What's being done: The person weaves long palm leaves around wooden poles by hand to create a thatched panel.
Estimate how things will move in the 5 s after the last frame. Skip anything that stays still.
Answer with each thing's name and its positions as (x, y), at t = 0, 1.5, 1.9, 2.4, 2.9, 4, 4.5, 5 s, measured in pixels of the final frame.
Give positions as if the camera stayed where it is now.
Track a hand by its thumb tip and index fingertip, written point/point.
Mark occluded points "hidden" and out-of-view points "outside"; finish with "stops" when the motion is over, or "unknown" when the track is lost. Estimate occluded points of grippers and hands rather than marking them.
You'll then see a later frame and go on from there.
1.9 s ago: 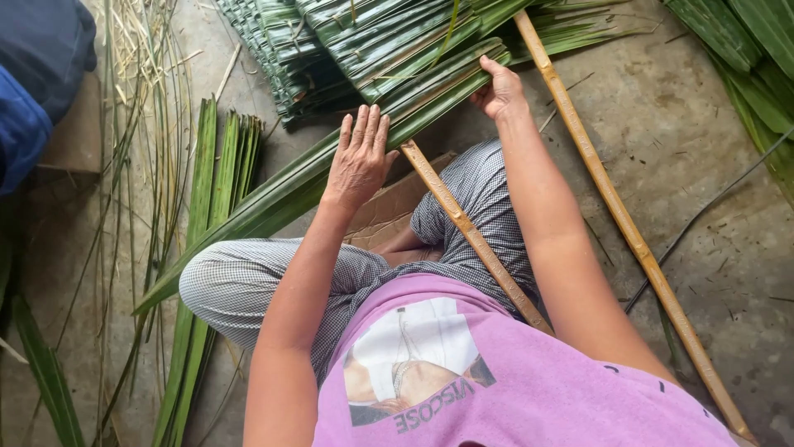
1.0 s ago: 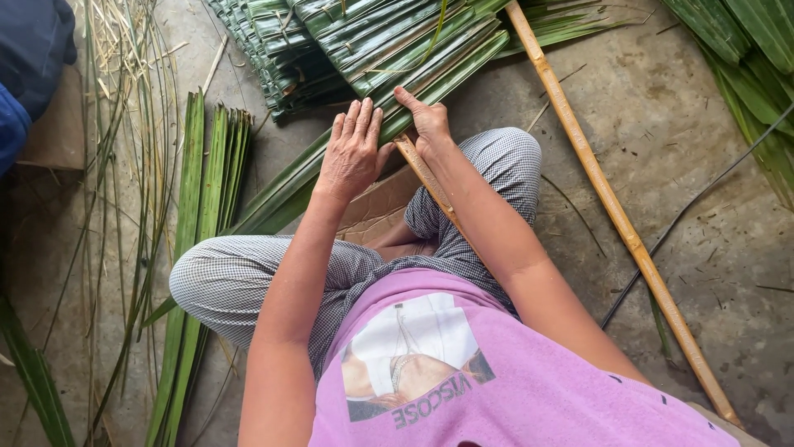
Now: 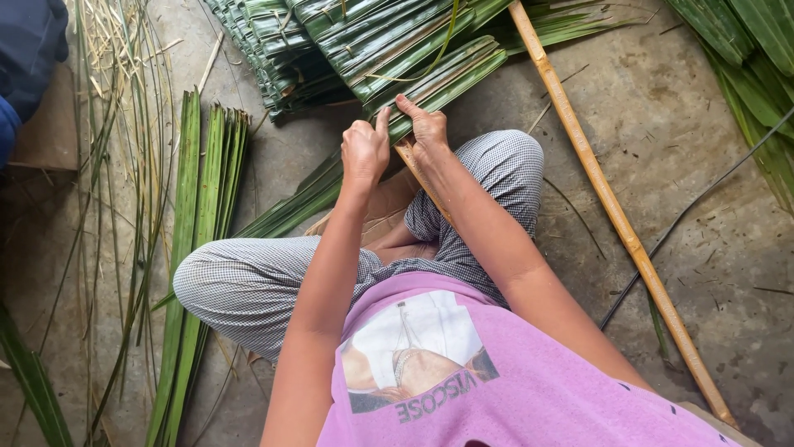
long green palm leaf: (428, 94) (434, 72) (427, 76) (428, 72) (421, 85) stops
left hand: (386, 108)/(374, 138) (361, 105)/(362, 109) (360, 115)/(361, 113) (362, 114)/(360, 120) (352, 116)/(347, 113) (342, 118)/(334, 113) (332, 121)/(333, 118) (333, 125)/(331, 121)
right hand: (394, 95)/(406, 106) (419, 64)/(422, 63) (421, 49)/(435, 72) (423, 39)/(459, 69) (423, 62)/(436, 69) (423, 65)/(437, 73) (420, 68)/(427, 67) (420, 69)/(426, 68)

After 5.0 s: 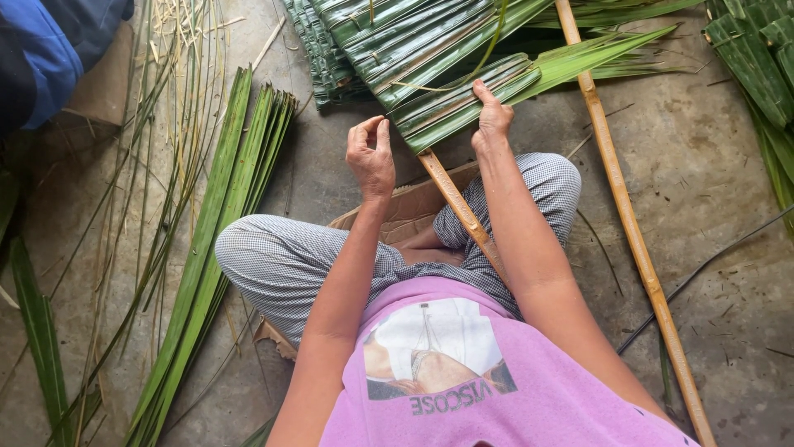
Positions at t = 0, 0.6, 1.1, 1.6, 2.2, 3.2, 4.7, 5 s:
left hand: (384, 123)/(383, 118) (386, 124)/(383, 114) (394, 116)/(388, 108) (432, 99)/(430, 102) (544, 45)/(544, 34) outside (465, 219)/(457, 231) (383, 177)/(400, 189)

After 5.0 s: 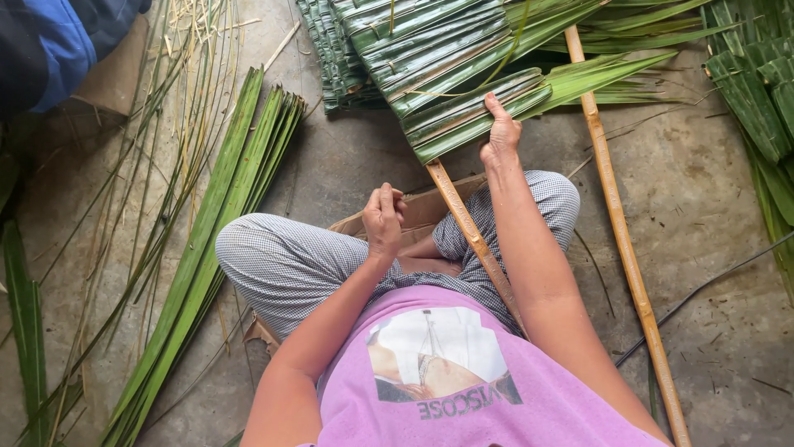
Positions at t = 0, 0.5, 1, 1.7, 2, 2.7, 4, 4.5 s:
long green palm leaf: (479, 114) (477, 117) (478, 123) (483, 134) (484, 131) (486, 130) (486, 121) (485, 120)
left hand: (385, 185)/(402, 198) (391, 177)/(414, 185) (401, 161)/(423, 162) (396, 91)/(400, 105) (394, 89)/(398, 104) (393, 85)/(397, 96) (417, 156)/(451, 158) (417, 154)/(451, 157)
right hand: (489, 94)/(497, 101) (487, 94)/(495, 103) (489, 102)/(497, 110) (494, 118)/(502, 129) (498, 112)/(505, 124) (502, 117)/(507, 133) (501, 107)/(509, 122) (501, 105)/(510, 119)

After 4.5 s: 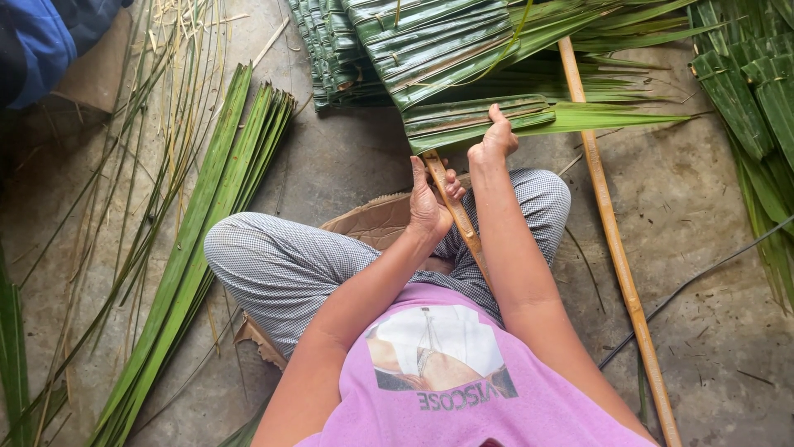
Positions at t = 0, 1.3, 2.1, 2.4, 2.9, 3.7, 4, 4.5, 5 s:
long green palm leaf: (479, 122) (476, 118) (474, 106) (474, 102) (471, 103) (467, 104) (469, 98) stops
bamboo pole: (468, 231) (463, 228) (460, 227) (459, 225) (464, 224) (491, 209) stops
left hand: (411, 157)/(446, 160) (410, 151)/(445, 162) (405, 150)/(446, 164) (405, 149)/(446, 163) (402, 152)/(443, 168) (401, 154)/(431, 164) (397, 94)/(385, 127) (407, 96)/(386, 124) (402, 101)/(403, 112)
right hand: (495, 107)/(504, 121) (489, 103)/(499, 119) (486, 87)/(497, 101) (484, 82)/(496, 98) (474, 82)/(481, 79) (471, 81)/(476, 79) (475, 76)/(476, 80) (474, 76)/(476, 77) (457, 89)/(457, 108)

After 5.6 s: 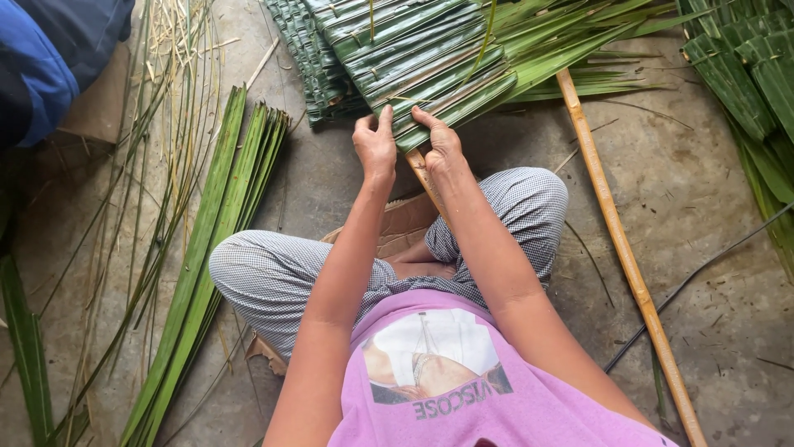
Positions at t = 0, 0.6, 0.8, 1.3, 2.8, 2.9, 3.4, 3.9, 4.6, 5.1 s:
thatched palm leaf panel: (419, 42) (423, 38) (424, 38) (422, 40) (421, 47) (420, 48) (422, 41) (420, 39) (410, 26) (414, 2)
thin yellow-green stitching strip: (486, 37) (486, 37) (491, 24) (495, 25) (509, 97) (520, 112) (527, 122) (579, 95) (555, 78) (523, 123)
left hand: (386, 108)/(379, 116) (374, 35)/(370, 30) (376, 26)/(371, 30) (379, 27)/(370, 21) (396, 102)/(390, 108) (395, 103)/(389, 109) (400, 111)/(396, 111) (402, 108)/(399, 110) (408, 116)/(403, 112) (410, 132)/(413, 123)
right hand: (407, 103)/(419, 112) (412, 109)/(417, 107) (412, 110)/(417, 108) (412, 110)/(417, 109) (410, 110)/(413, 106) (410, 112)/(411, 106) (411, 108)/(421, 110) (412, 109)/(421, 112) (424, 110)/(429, 112) (412, 105)/(414, 117)

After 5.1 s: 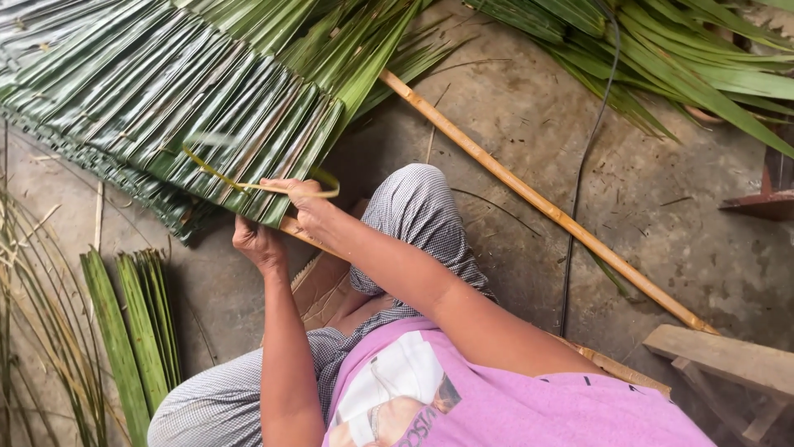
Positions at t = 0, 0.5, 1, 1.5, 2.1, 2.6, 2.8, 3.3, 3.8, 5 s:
thatched palm leaf panel: (198, 93) (202, 88) (198, 84) (194, 90) (192, 108) (237, 119) (240, 120) (236, 134) (237, 136) (243, 136)
thin yellow-green stitching strip: (316, 171) (292, 167) (288, 169) (301, 158) (306, 145) (332, 121) (330, 113) (324, 111) (330, 113) (326, 125)
left hand: (264, 205)/(260, 197) (281, 216)/(276, 213) (296, 229)/(279, 224) (240, 241)/(237, 233) (251, 217)/(251, 208) (288, 220)/(283, 215) (279, 217)/(275, 212) (266, 224)/(268, 213) stops
right hand: (253, 180)/(264, 186) (262, 179)/(274, 179) (271, 180)/(281, 178) (255, 177)/(269, 178) (245, 171)/(259, 173) (278, 173)/(287, 173) (273, 172)/(281, 172) (256, 180)/(270, 177) stops

